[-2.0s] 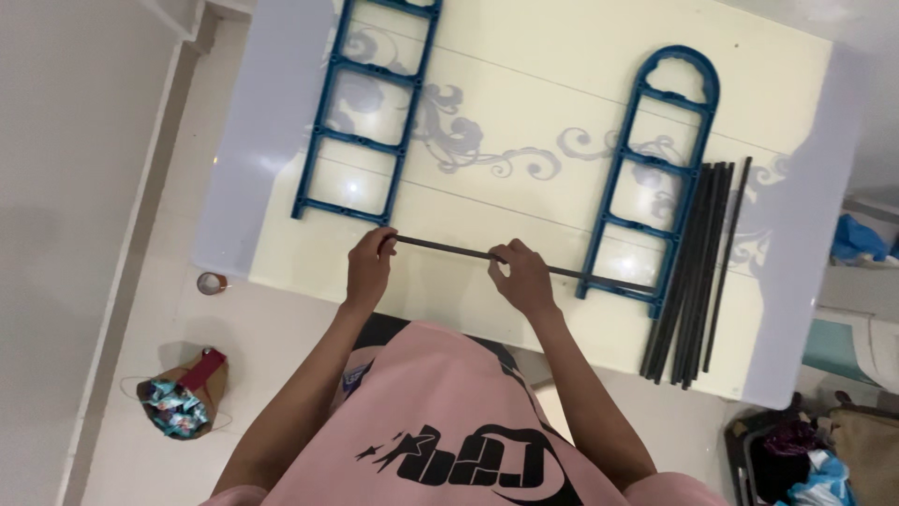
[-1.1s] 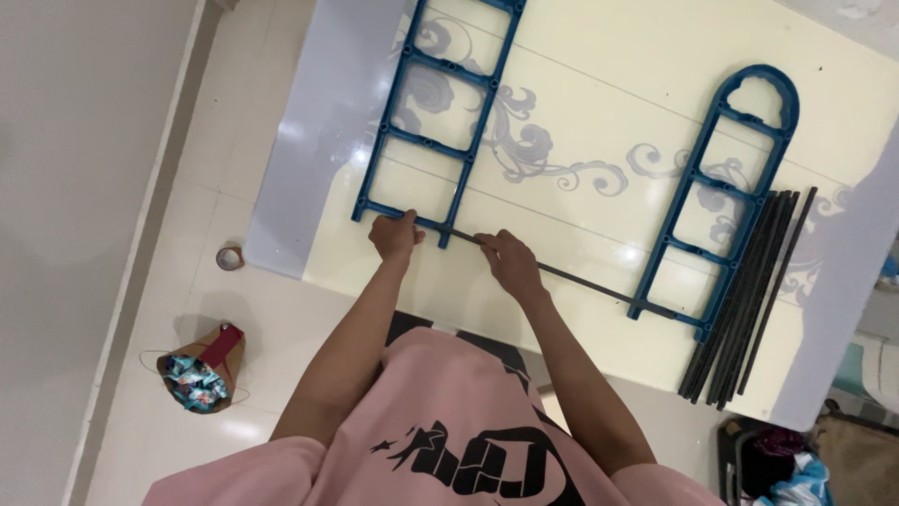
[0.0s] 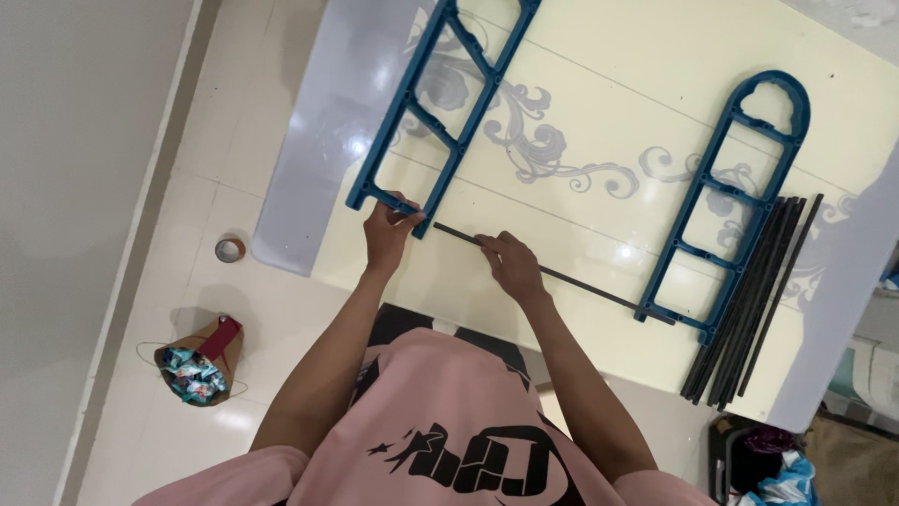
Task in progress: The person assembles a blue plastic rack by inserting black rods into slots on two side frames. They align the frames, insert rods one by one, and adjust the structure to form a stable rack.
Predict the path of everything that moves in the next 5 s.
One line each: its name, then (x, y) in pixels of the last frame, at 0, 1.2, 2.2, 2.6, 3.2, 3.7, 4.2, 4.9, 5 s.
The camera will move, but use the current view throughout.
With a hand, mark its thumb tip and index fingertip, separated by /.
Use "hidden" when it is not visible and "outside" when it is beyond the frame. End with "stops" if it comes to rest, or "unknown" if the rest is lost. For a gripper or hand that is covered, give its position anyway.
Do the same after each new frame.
blue plastic side frame: (471, 49) (475, 68) (441, 46) (442, 46) (446, 62) stops
blue plastic side frame: (736, 193) (736, 193) (736, 193) (736, 193) (736, 193) (736, 193) (729, 197) (749, 179) (749, 174)
thin black rod: (553, 273) (535, 267) (514, 242) (514, 247) (523, 247) (541, 258) (557, 276) stops
left hand: (421, 215)/(406, 202) (418, 232)/(408, 210) (396, 218)/(389, 200) (396, 235)/(380, 214) (501, 258)/(500, 242) (610, 305)/(615, 288) (648, 331)/(657, 299) (651, 313)/(654, 292) (644, 312)/(648, 290)
right hand: (484, 249)/(478, 238) (474, 248)/(458, 232) (449, 228)/(435, 216) (454, 237)/(453, 215) (520, 260)/(529, 236) (624, 305)/(638, 287) (703, 344)/(726, 332) (719, 333)/(731, 323) (718, 333)/(733, 320)

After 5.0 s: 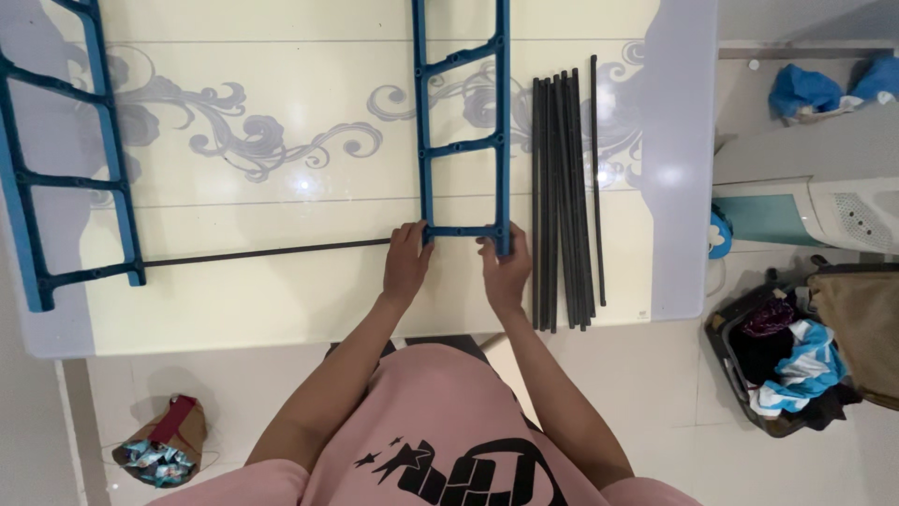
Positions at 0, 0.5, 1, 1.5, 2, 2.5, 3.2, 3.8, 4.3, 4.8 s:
blue plastic side frame: (462, 59) (442, 53) (420, 50) (396, 55) (384, 54) (383, 58) (469, 66) (444, 87) stops
thin black rod: (277, 252) (277, 250) (265, 246) (267, 244) (268, 246) (271, 247) (334, 251) (333, 259) stops
thin black rod: hidden hidden hidden hidden hidden hidden hidden hidden (522, 200) (488, 210)
left hand: (430, 245)/(425, 222) (421, 251)/(420, 223) (381, 238)/(381, 233) (384, 237)/(386, 233) (382, 238)/(383, 235) (373, 242)/(373, 233) (429, 248)/(434, 247) (438, 255)/(436, 245) (417, 266)/(417, 257) (418, 233)/(421, 224)
right hand: (485, 241)/(497, 222) (434, 235)/(439, 222) (421, 238)/(422, 227) (408, 241)/(410, 229) (391, 241)/(395, 229) (388, 243)/(397, 230) (455, 251)/(460, 241) (528, 248)/(535, 236) (521, 247)/(528, 247) (496, 250)/(506, 246)

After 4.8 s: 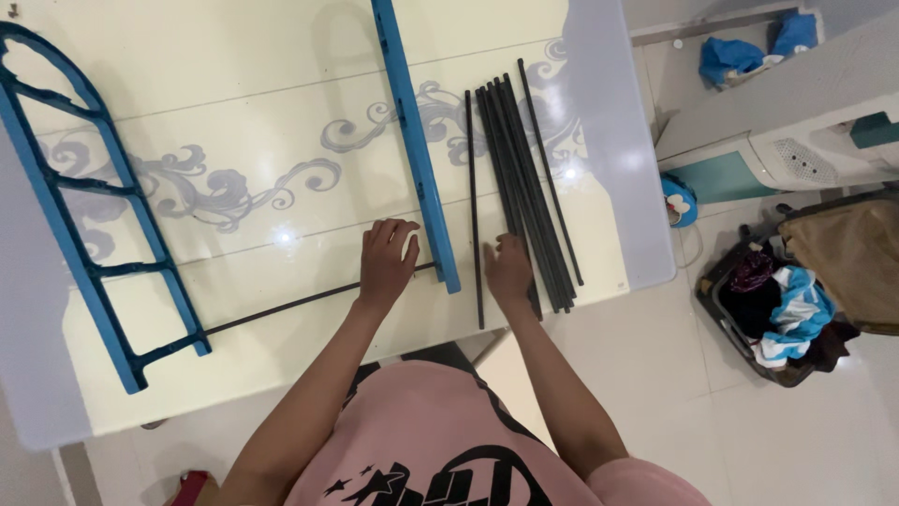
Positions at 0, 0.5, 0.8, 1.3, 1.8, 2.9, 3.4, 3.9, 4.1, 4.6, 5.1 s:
blue plastic side frame: (93, 186) (93, 186) (93, 186) (93, 186) (93, 186) (93, 186) (64, 196) (56, 215) (50, 214) (20, 209) (12, 211)
thin black rod: (475, 211) (511, 196) (496, 233) (331, 283) (191, 309) (197, 294) (246, 292) (256, 307) (259, 314) (260, 313) (257, 321)
left hand: (413, 238)/(415, 229) (422, 247)/(426, 236) (457, 263)/(473, 247) (332, 279)/(330, 266) (167, 314)/(156, 306) (118, 348)/(90, 323) (160, 358)/(126, 353) (130, 351)/(116, 347) (131, 351)/(120, 346) (121, 356)/(111, 353) (130, 358)/(118, 355)
right hand: (488, 248)/(498, 242) (512, 247)/(522, 247) (521, 271)/(529, 261) (403, 289)/(400, 280) (242, 299)/(240, 291) (193, 306)/(175, 298) (201, 316)/(195, 309) (198, 328)/(190, 319) (196, 332)/(187, 324) (196, 330)/(187, 326) (192, 336)/(180, 333)

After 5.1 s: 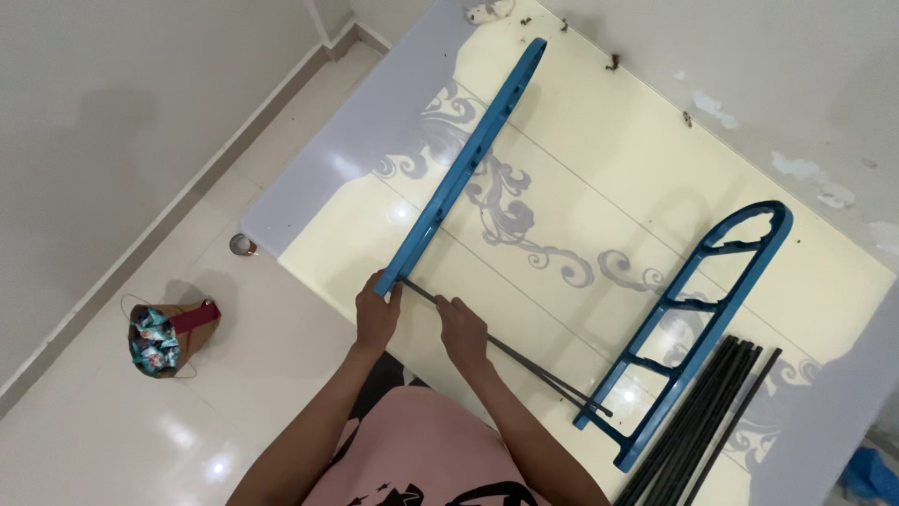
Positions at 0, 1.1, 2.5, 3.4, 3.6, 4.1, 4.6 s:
blue plastic side frame: (694, 305) (694, 305) (690, 278) (679, 286) stops
thin black rod: (506, 349) (517, 339) (505, 330) (488, 333) stops
thin black rod: hidden hidden hidden hidden (655, 392) (658, 402) (692, 442)
left hand: (399, 282)/(393, 271) (507, 337)/(518, 325) (542, 361)/(558, 363) (564, 373)/(571, 353) (572, 376)/(577, 358) (602, 389)/(608, 376) (673, 472)/(705, 482)
right hand: (443, 307)/(436, 297) (511, 357)/(525, 337) (610, 400)/(614, 397) (625, 442)/(640, 437) (625, 442)/(639, 441) (627, 445)/(637, 454) (678, 504)/(692, 505)

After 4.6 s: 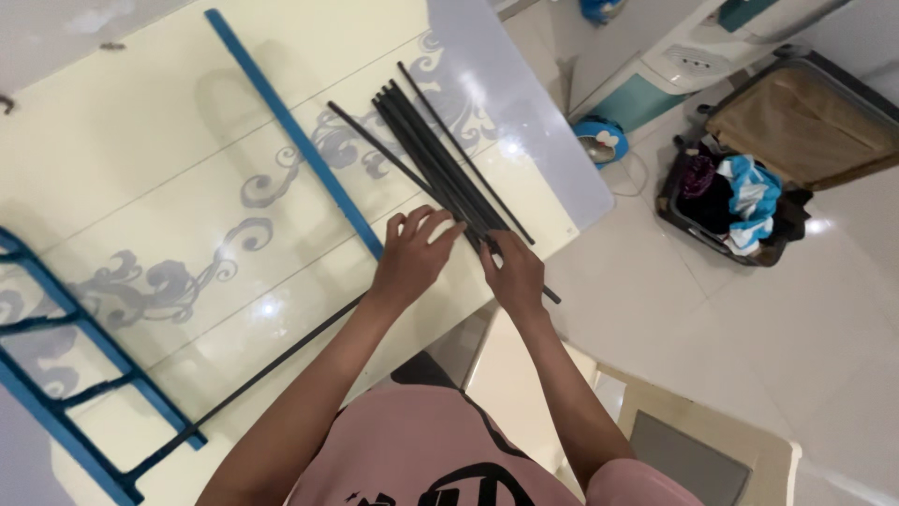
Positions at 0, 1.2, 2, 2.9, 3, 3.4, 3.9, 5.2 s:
blue plastic side frame: (39, 323) (39, 323) (39, 323) (12, 306) (17, 304) (20, 306) (18, 304) (25, 271)
thin black rod: (442, 201) (247, 286) (133, 382) (203, 371) (218, 363) (227, 364) (232, 368) (237, 348)
left hand: (445, 245)/(460, 224) (251, 292)/(237, 286) (103, 426)/(92, 429) (92, 480)/(66, 475) (97, 481)/(70, 475) (103, 478)/(69, 475) (104, 476)/(73, 473) (174, 389)/(157, 380)
right hand: (485, 244)/(490, 233) (286, 276)/(280, 262) (146, 379)/(139, 369) (175, 409)/(154, 409) (177, 410)/(156, 408) (181, 404)/(157, 403) (178, 410)/(153, 411) (211, 374)/(197, 354)

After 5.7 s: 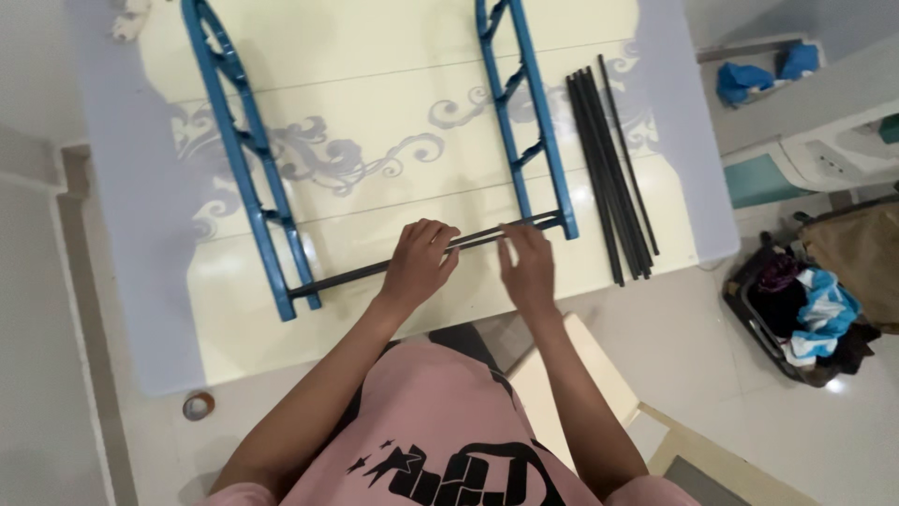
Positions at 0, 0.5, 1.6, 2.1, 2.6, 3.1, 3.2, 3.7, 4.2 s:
blue plastic side frame: (243, 141) (243, 141) (243, 141) (243, 141) (243, 141) (243, 141) (243, 141) (221, 124) (213, 127)
blue plastic side frame: (517, 82) (521, 76) (521, 78) (519, 79) (515, 83) (499, 82) (500, 78) (503, 80) (487, 79)
thin black rod: (427, 252) (434, 250) (432, 250) (430, 251) (424, 258) (409, 259) stops
left hand: (454, 250)/(456, 236) (508, 233)/(514, 213) (507, 232)/(519, 223) (511, 233)/(519, 226) (520, 235)/(517, 234) (460, 215)/(456, 206) (415, 206)/(412, 197) (266, 226)/(247, 195) (230, 217)/(207, 198)
right hand: (502, 241)/(503, 227) (565, 204)/(572, 200) (574, 195)/(554, 207) (576, 196)/(550, 209) (574, 189)/(544, 199) (539, 193)/(531, 200) (533, 193)/(537, 196) (516, 162)/(541, 124) (501, 154)/(507, 153)

